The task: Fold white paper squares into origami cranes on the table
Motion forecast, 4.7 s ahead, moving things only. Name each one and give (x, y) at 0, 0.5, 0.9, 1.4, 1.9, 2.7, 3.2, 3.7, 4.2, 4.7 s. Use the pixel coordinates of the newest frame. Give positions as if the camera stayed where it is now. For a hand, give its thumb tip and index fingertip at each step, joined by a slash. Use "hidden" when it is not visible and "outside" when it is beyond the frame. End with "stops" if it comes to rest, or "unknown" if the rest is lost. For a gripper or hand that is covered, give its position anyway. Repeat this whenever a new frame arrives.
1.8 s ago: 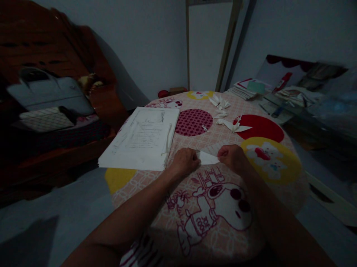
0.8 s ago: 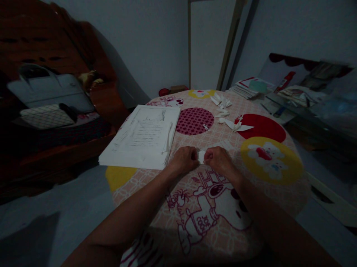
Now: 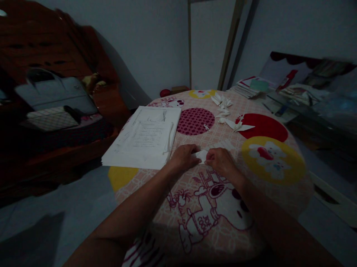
partly folded white origami paper: (202, 156) (204, 156) (201, 159) (200, 160) (205, 166) stops
left hand: (198, 161)/(199, 155) (200, 161)/(199, 161) (199, 150)/(195, 137) (202, 157)/(201, 149) (204, 161)/(210, 158) (201, 167)/(204, 167) (200, 166)/(200, 169) (200, 166)/(201, 168) (198, 163)/(197, 166) (199, 164)/(197, 167)
right hand: (207, 161)/(207, 162) (207, 154)/(206, 148) (205, 160)/(210, 164) (213, 149)/(213, 155) (209, 172)/(207, 168) (208, 168)/(206, 169) (210, 166)/(208, 171) (210, 165)/(209, 172) (208, 162)/(211, 168) (209, 163)/(211, 167)

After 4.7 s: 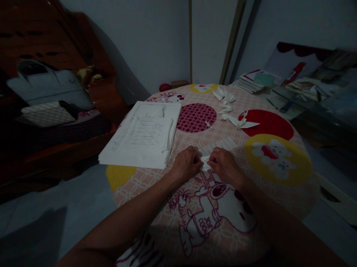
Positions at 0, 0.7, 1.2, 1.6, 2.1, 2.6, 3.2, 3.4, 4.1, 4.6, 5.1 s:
partly folded white origami paper: (205, 162) (206, 163) (208, 162) (207, 163) (209, 162) (204, 164) (200, 163) (200, 163) (206, 161) (206, 145) (207, 153)
left hand: (200, 162)/(198, 165) (201, 163)/(199, 162) (200, 164)/(204, 167) (201, 165)/(204, 167) (200, 164)/(204, 167) (200, 163)/(202, 160) (192, 167)/(200, 159) (192, 166)/(200, 159) (198, 163)/(200, 159) (203, 150)/(197, 151) (207, 149)/(202, 153)
right hand: (210, 162)/(212, 166) (211, 162)/(212, 165) (215, 159)/(212, 160) (212, 162)/(209, 161) (216, 157)/(211, 156) (209, 163)/(205, 162) (206, 163)/(205, 162) (206, 164)/(204, 162) (218, 162)/(215, 162) (211, 152)/(213, 157) (210, 152)/(212, 157)

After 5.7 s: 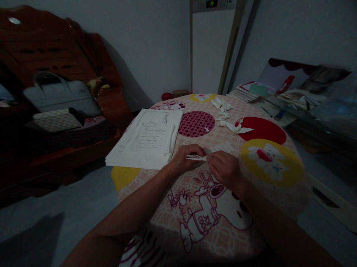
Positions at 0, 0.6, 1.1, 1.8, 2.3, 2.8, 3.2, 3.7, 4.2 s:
partly folded white origami paper: (200, 158) (200, 174) (202, 175) (203, 172) (202, 172) (202, 172) (202, 172) (203, 175) (206, 171)
left hand: (205, 160)/(203, 159) (196, 173)/(201, 178) (201, 183)/(202, 176) (197, 175)/(199, 178) (197, 175)/(197, 179) (197, 174)/(197, 179) (198, 176)/(196, 179) (197, 176)/(201, 173) (197, 177)/(203, 177)
right hand: (210, 161)/(207, 164) (202, 181)/(203, 181) (207, 179)/(209, 183) (208, 175)/(207, 180) (207, 171)/(207, 176) (208, 172)/(208, 176) (207, 172)/(208, 176) (207, 172)/(207, 175) (215, 171)/(212, 173)

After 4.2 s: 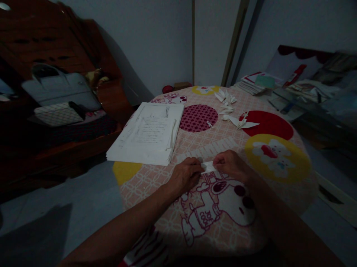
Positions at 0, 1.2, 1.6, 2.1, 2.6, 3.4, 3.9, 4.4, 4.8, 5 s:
partly folded white origami paper: (208, 167) (205, 167) (202, 169) (201, 170) (203, 170) (199, 169) (207, 163) (214, 140) stops
left hand: (199, 172)/(205, 173) (198, 173)/(205, 174) (195, 170)/(201, 171) (196, 174)/(200, 170) (197, 172)/(200, 168) (197, 166)/(198, 162) (201, 169)/(202, 164) (205, 130)/(201, 127) (215, 137)/(207, 144) (216, 138)/(209, 144)
right hand: (218, 167)/(214, 169) (213, 167)/(209, 167) (210, 169)/(206, 171) (209, 169)/(205, 170) (209, 168)/(205, 170) (209, 169)/(205, 171) (209, 168)/(206, 161) (214, 142)/(218, 145) stops

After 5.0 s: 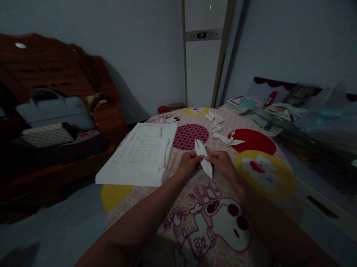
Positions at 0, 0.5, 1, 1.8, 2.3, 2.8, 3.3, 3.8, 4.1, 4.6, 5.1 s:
left hand: (207, 156)/(201, 162) (206, 155)/(202, 160) (206, 158)/(203, 154) (203, 155)/(196, 153) (203, 155)/(198, 154) unknown

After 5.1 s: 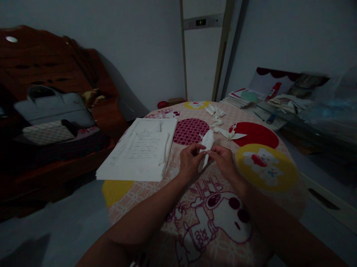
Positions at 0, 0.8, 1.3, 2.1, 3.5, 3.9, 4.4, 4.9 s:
partly folded white origami paper: (207, 148) (206, 150) (207, 150) (204, 153) (203, 159) (202, 159) (199, 161) (197, 156)
finished white paper crane: (231, 135) (231, 135) (231, 135) (231, 135) (231, 135) (231, 135) (219, 144) (217, 146)
left hand: (207, 152)/(205, 149) (204, 152)/(201, 146) (207, 153)/(203, 150) (205, 152)/(202, 152) (208, 158)/(201, 162) (206, 158)/(199, 162) (201, 159)/(194, 164) (200, 153)/(190, 160)
right hand: (208, 152)/(209, 156) (209, 151)/(209, 156) (205, 153)/(208, 157) (205, 153)/(207, 157) (237, 139)/(235, 141) (234, 138)/(234, 136) (225, 143)/(223, 142) (221, 146)/(221, 139)

